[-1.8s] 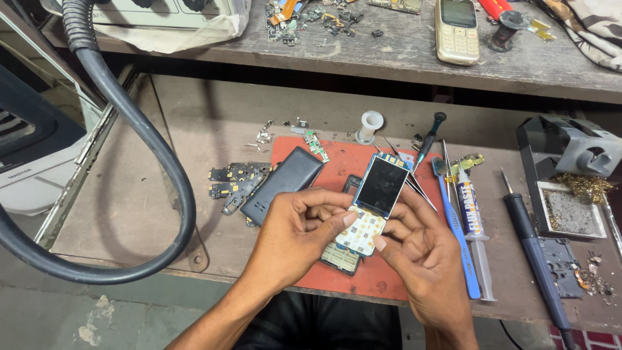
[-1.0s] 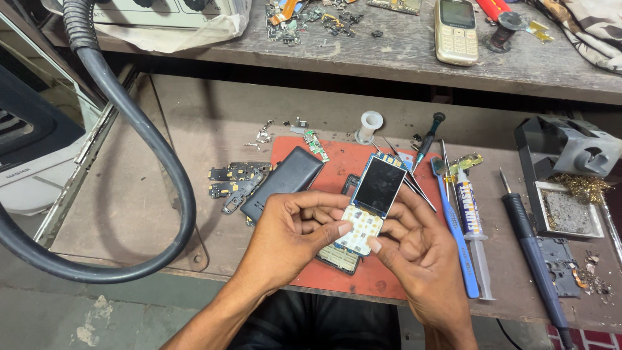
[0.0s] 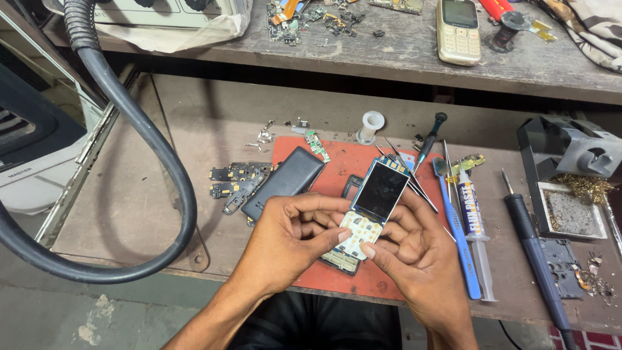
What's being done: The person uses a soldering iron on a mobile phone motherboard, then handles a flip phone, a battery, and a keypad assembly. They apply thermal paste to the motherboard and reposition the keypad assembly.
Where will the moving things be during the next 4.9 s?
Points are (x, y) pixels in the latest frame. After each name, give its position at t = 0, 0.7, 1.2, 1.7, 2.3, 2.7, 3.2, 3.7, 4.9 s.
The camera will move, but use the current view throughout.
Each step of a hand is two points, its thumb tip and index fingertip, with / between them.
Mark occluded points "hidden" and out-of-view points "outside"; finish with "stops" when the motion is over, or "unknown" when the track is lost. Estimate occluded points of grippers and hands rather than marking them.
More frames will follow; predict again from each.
phone motherboard with screen: (372, 209) (373, 206) (374, 206) (374, 205) (383, 203) (382, 203) (385, 200) (405, 192) (418, 194)
phone front housing with keypad: (345, 233) (345, 233) (345, 233) (345, 233) (345, 233) (345, 233) (345, 233) (349, 223) (341, 211)
left hand: (347, 235)/(353, 205) (348, 229)/(353, 202) (350, 229)/(353, 201) (349, 238)/(358, 200) (357, 237)/(362, 199) (359, 243)/(365, 200) (355, 233)/(362, 201) (350, 233)/(332, 192) (341, 219)/(335, 193)
right hand: (365, 248)/(386, 183) (367, 244)/(388, 179) (367, 244)/(387, 179) (368, 244)/(386, 179) (375, 238)/(397, 181) (375, 238)/(396, 181) (376, 235)/(400, 179) (393, 225)/(430, 174) (402, 227)/(443, 174)

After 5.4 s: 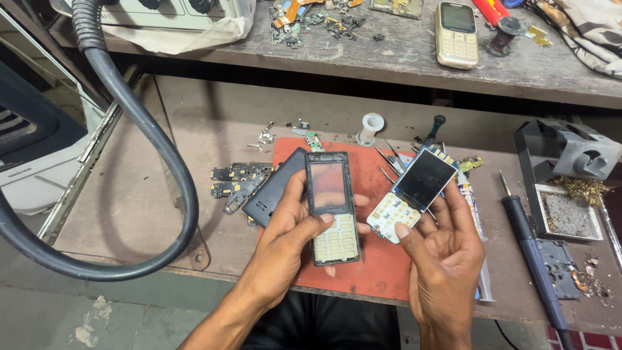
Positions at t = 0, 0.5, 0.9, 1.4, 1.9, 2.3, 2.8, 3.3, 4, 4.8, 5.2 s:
phone motherboard with screen: (411, 196) (399, 198) (411, 203) (389, 209) (382, 199) (377, 197) (357, 209) (356, 219) (377, 212) (376, 217) (378, 222)
phone front housing with keypad: (332, 208) (336, 218) (355, 226) (359, 229) (360, 227) (361, 230) (352, 226) (346, 227) (345, 224) (312, 201) (329, 204)
left hand: (325, 218)/(331, 169) (319, 216)/(332, 172) (358, 233)/(364, 195) (365, 238)/(360, 184) (365, 236)/(360, 182) (365, 236)/(368, 192) (357, 222)/(371, 200) (348, 224)/(369, 204) (335, 212)/(364, 202) (310, 200)/(323, 174) (312, 198)/(336, 175)
right hand: (397, 227)/(437, 175) (400, 231)/(428, 170) (428, 239)/(441, 162) (425, 236)/(418, 181) (424, 225)/(414, 181) (422, 227)/(404, 184) (403, 248)/(375, 204) (378, 263)/(363, 214) (408, 233)/(401, 200) (393, 236)/(405, 207) (447, 227)/(458, 207)

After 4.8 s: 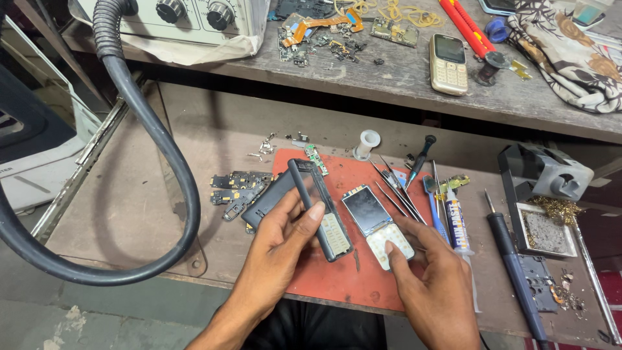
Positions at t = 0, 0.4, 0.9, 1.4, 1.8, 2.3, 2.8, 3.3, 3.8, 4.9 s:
phone front housing with keypad: (320, 210) (335, 213) (343, 219) (344, 216) (341, 225) (341, 224) (338, 227) (340, 217) (344, 210) (343, 203)
blue toothbrush: (442, 232) (442, 232) (446, 231) (436, 220) (405, 208) (410, 212) (405, 217) (388, 234) (413, 225) (400, 239)
left hand: (318, 209)/(326, 185) (319, 208)/(339, 187) (340, 235)/(355, 192) (338, 241)/(359, 181) (344, 229)/(356, 192) (345, 231)/(343, 176) (342, 235)/(337, 176) (347, 238)/(335, 172) (347, 243)/(340, 169) (347, 234)/(335, 156)
right hand: (390, 247)/(401, 220) (439, 240)/(450, 221) (438, 230)/(455, 227) (426, 227)/(445, 224) (415, 227)/(418, 204) (422, 232)/(421, 209) (418, 237)/(414, 212) (396, 248)/(393, 234) (423, 240)/(425, 217) (413, 260)/(409, 232)

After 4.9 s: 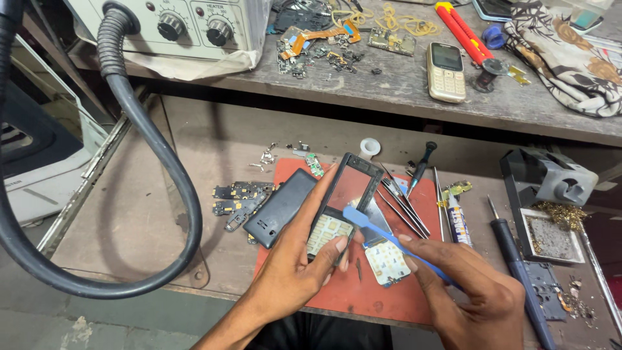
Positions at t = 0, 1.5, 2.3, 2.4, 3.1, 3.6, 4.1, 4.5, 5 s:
blue toothbrush: (400, 246) (416, 207) (379, 238) (391, 225) (391, 225) (392, 225) (395, 231) (386, 241) (393, 233)
left hand: (347, 242)/(333, 164) (347, 245)/(334, 173) (345, 243)/(329, 170) (346, 244)/(329, 173) (345, 248)/(329, 173) (347, 251)/(334, 175) (339, 243)/(328, 175) (336, 235)/(324, 166) (343, 232)/(334, 164)
right hand: (414, 267)/(410, 239) (430, 233)/(423, 200) (386, 254)/(382, 226) (400, 241)/(397, 215) (398, 243)/(394, 215) (400, 238)/(398, 219) (402, 258)/(398, 230) (396, 265)/(391, 235) (400, 257)/(399, 229)

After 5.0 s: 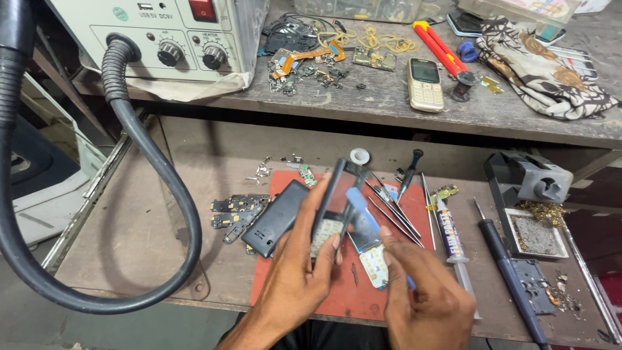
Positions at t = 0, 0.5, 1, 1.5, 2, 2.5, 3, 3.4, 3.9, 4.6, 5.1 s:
phone motherboard with screen: (369, 246) (369, 246) (369, 246) (369, 246) (369, 246) (369, 246) (369, 246) (376, 249) (375, 245) (402, 230) (397, 232)
phone front housing with keypad: (337, 214) (342, 216) (336, 217) (342, 220) (328, 211) (324, 216) (325, 219) (327, 223) (330, 231) (342, 257) (352, 255)
blue toothbrush: (383, 238) (392, 236) (364, 255) (389, 247) (465, 250) (446, 255) (440, 257) stops
left hand: (336, 239)/(324, 175) (347, 245)/(328, 177) (347, 247)/(323, 181) (349, 250)/(326, 179) (339, 238)/(315, 180) (332, 243)/(319, 196) (332, 245)/(323, 205) (336, 251)/(326, 211) (336, 259)/(329, 219) (333, 252)/(345, 245) (342, 253)/(353, 243)
right hand: (391, 260)/(388, 234) (393, 248)/(395, 228) (364, 267)/(363, 241) (390, 258)/(391, 233) (458, 260)/(473, 230) (442, 257)/(451, 235) (399, 263)/(412, 245) (384, 266)/(398, 253) (383, 260)/(389, 247) (423, 243)/(427, 225) (413, 247)/(416, 229)

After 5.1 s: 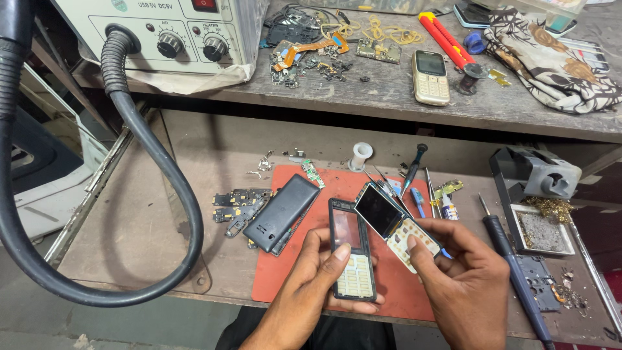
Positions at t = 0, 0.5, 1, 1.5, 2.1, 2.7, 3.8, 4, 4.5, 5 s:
phone motherboard with screen: (398, 227) (390, 225) (360, 234) (355, 234) (361, 241) (352, 238) (342, 227) (346, 229) stops
phone front housing with keypad: (352, 250) (354, 250) (350, 248) (348, 246) (353, 246) (352, 239) (344, 228) (348, 230) stops
left hand: (342, 247)/(353, 237) (341, 250)/(354, 239) (343, 248)/(354, 237) (340, 245)/(350, 229) (342, 247)/(359, 231) (333, 239)/(351, 228) (344, 262)/(343, 208) (347, 267)/(342, 212) (344, 270)/(341, 213) (343, 272)/(340, 218)
right hand: (414, 242)/(417, 224) (405, 245)/(407, 222) (371, 268)/(366, 239) (362, 268)/(359, 240) (358, 272)/(364, 239) (347, 284)/(353, 244) (376, 256)/(382, 218) (362, 257)/(362, 227) (358, 256)/(358, 229) (353, 260)/(355, 233)

